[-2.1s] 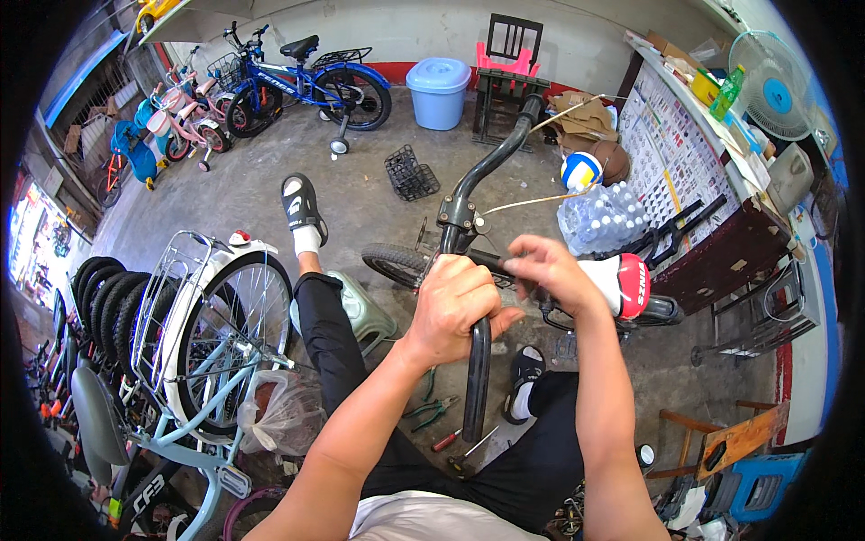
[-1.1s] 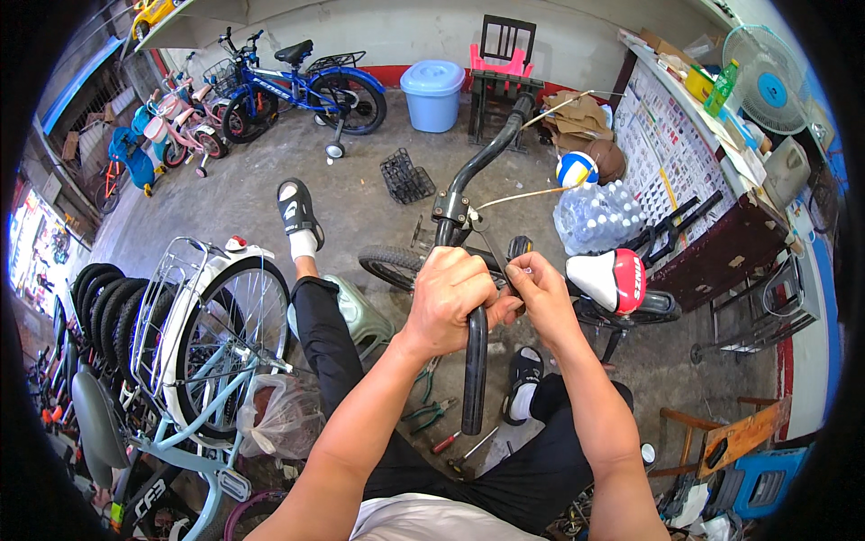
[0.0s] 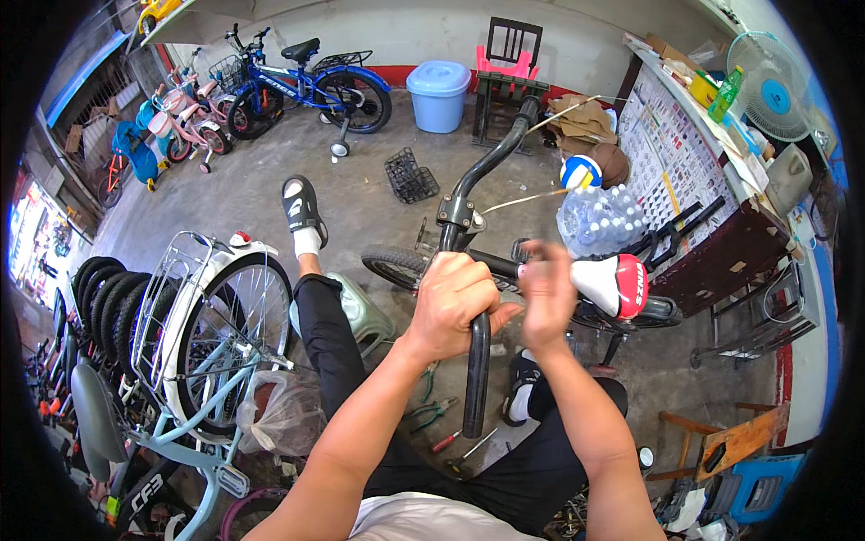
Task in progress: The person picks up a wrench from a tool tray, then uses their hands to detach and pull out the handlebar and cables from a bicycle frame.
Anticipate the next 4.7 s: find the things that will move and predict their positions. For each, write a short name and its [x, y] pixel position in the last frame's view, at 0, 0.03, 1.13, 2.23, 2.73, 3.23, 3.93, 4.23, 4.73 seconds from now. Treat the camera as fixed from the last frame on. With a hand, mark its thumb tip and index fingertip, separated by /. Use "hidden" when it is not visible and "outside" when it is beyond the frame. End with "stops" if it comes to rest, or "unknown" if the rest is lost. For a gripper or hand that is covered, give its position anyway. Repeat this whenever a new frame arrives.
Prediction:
metal wrench: hidden hidden hidden [548, 234] [562, 214] [545, 219] [446, 349] [438, 367] [456, 358]
black and red child's bicycle: [514, 277] [513, 277] [509, 282] [504, 278] [516, 266] [520, 231] [508, 230] [495, 210] [510, 218]
black handlebar with cables: [457, 218] [457, 217] [453, 221] [450, 224] [466, 195] [494, 149] [498, 154] [492, 142] [499, 150]
left hand: [518, 310]/[483, 309] [518, 310]/[483, 309] [515, 316]/[481, 313] [505, 326]/[478, 319] [524, 279]/[501, 268] [506, 181]/[532, 153] [451, 353]/[455, 360] [440, 385]/[444, 385] [424, 282]/[412, 256]
right hand: [541, 258]/[530, 244] [520, 260]/[511, 250] [542, 251]/[516, 280] [545, 238]/[521, 276] [565, 223]/[546, 252] [538, 221]/[523, 235] [484, 249]/[509, 216] [508, 231]/[547, 195] [546, 236]/[558, 208]

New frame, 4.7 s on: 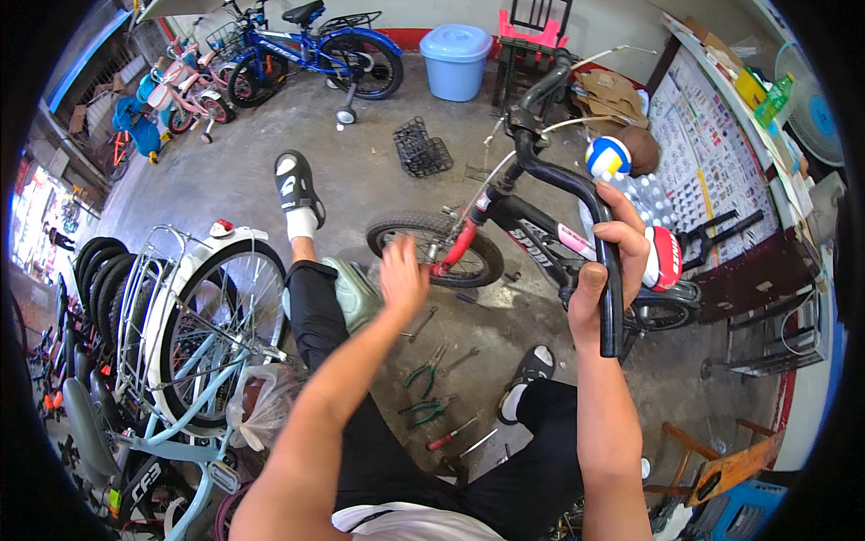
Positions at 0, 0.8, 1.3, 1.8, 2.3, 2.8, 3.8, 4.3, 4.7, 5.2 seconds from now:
black handlebar with cables: [527, 138] [556, 168] [557, 172] [555, 160] [552, 164] [548, 159] [560, 164] [557, 157] [557, 154] [575, 178]
left hand: [426, 273]/[414, 245] [445, 285]/[430, 268] [437, 271]/[429, 252] [435, 263]/[421, 251] [412, 229]/[398, 232] [439, 267]/[425, 248] [431, 267]/[421, 249] [435, 262]/[425, 241] [442, 256]/[435, 238] [446, 261]/[441, 241]
right hand: [586, 274]/[601, 225] [597, 169]/[562, 146] [587, 174]/[559, 146] [572, 158]/[556, 143] [572, 162]/[557, 145] [572, 153]/[547, 136] [587, 157]/[552, 138] [587, 148]/[561, 136] [586, 149]/[565, 133] [601, 164]/[569, 142]

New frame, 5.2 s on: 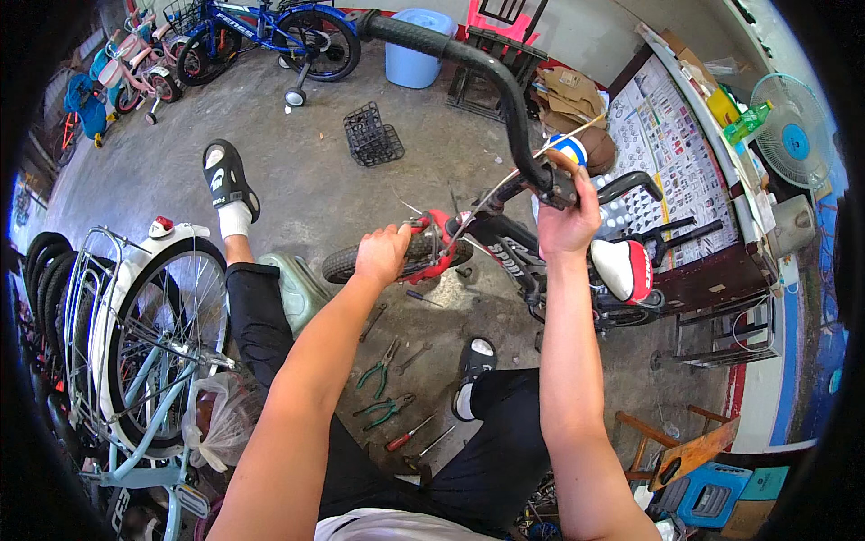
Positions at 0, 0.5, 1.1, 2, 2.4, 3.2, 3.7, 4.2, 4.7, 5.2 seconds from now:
black handlebar with cables: [554, 187] [556, 182] [568, 181] [572, 173] [569, 165] [576, 179] [574, 167] [567, 162] [576, 169] [583, 173]
left hand: [402, 260]/[398, 239] [400, 258]/[393, 237] [412, 263]/[404, 238] [408, 270]/[403, 253] stops
right hand: [583, 176]/[551, 149] [593, 189]/[563, 165] [592, 165]/[557, 150] [562, 173]/[565, 161] [583, 167]/[582, 146] [555, 150]/[569, 151] [567, 152]/[550, 151] [559, 148]/[553, 135] [563, 148]/[561, 138] [588, 182]/[580, 189]

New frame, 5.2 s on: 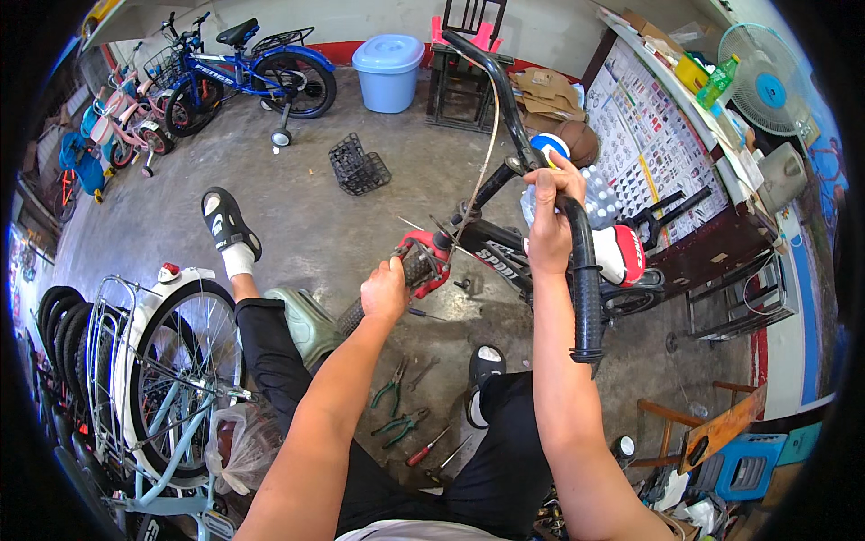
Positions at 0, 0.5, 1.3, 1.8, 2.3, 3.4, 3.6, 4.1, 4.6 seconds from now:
black and red child's bicycle: [503, 257] [507, 254] [503, 256] [499, 257] [499, 258] [494, 252] [489, 255] [482, 260] [484, 252]
black handlebar with cables: [538, 168] [532, 165] [524, 156] [533, 168] [533, 163] [519, 157] [534, 159] [541, 162] [543, 148]
left hand: [402, 286]/[394, 270] [397, 288]/[388, 274] [398, 290]/[389, 274] [398, 289]/[388, 275] [401, 292]/[389, 277] [388, 291]/[375, 276] [397, 295]/[379, 266] [394, 401]/[386, 393] [424, 376]/[423, 370]
right hand: [543, 175]/[540, 184] [495, 145]/[516, 182] [522, 167]/[536, 134] [522, 163]/[527, 156] [534, 156]/[533, 134] [528, 144]/[520, 139] [535, 150]/[533, 140] [550, 152]/[543, 142] [557, 153]/[552, 138]

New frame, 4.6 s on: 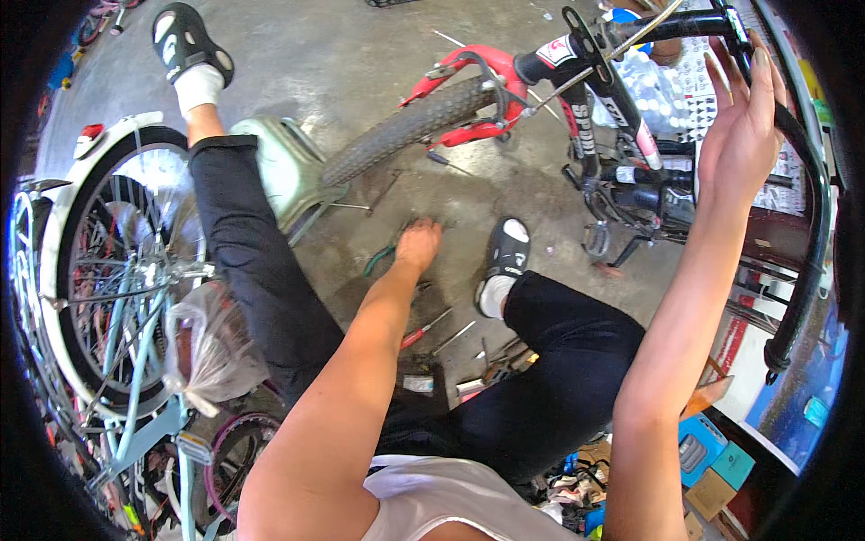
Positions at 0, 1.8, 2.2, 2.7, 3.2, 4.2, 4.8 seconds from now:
metal wrench: [441, 227] [735, 45] outside outside outside hidden outside
black and red child's bicycle: [595, 115] [654, 138] [651, 141] [655, 138] [651, 138] [648, 143] [659, 146]
black handlebar with cables: [737, 38] [703, 21] [697, 14] [700, 17] [701, 16] [700, 14] [705, 18]
left hand: [430, 239]/[430, 231] [656, 23]/outside outside outside outside outside outside
right hand: [761, 62]/[749, 37] [704, 37]/[711, 26] [702, 35]/[704, 22] [707, 39]/[706, 25] [704, 38]/[705, 24] [703, 38]/[702, 22] [711, 41]/[714, 27]

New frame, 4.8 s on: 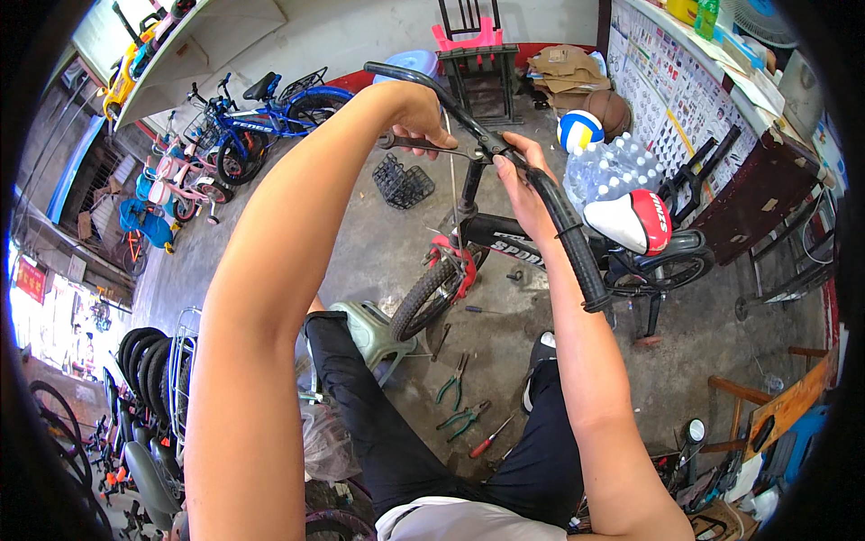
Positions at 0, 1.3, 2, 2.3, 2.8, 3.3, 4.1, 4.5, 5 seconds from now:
metal wrench: [426, 145] [458, 148] [494, 200] [480, 173] [463, 148] [446, 132] [514, 199] [488, 353] hidden
left hand: [459, 150]/[433, 157] [455, 141]/[441, 153] [491, 164]/[498, 185] [476, 174]/[474, 188] [465, 141]/[449, 150] [472, 141]/[449, 140] [499, 159]/[511, 175] [486, 347]/[486, 353] [478, 357]/[466, 340]

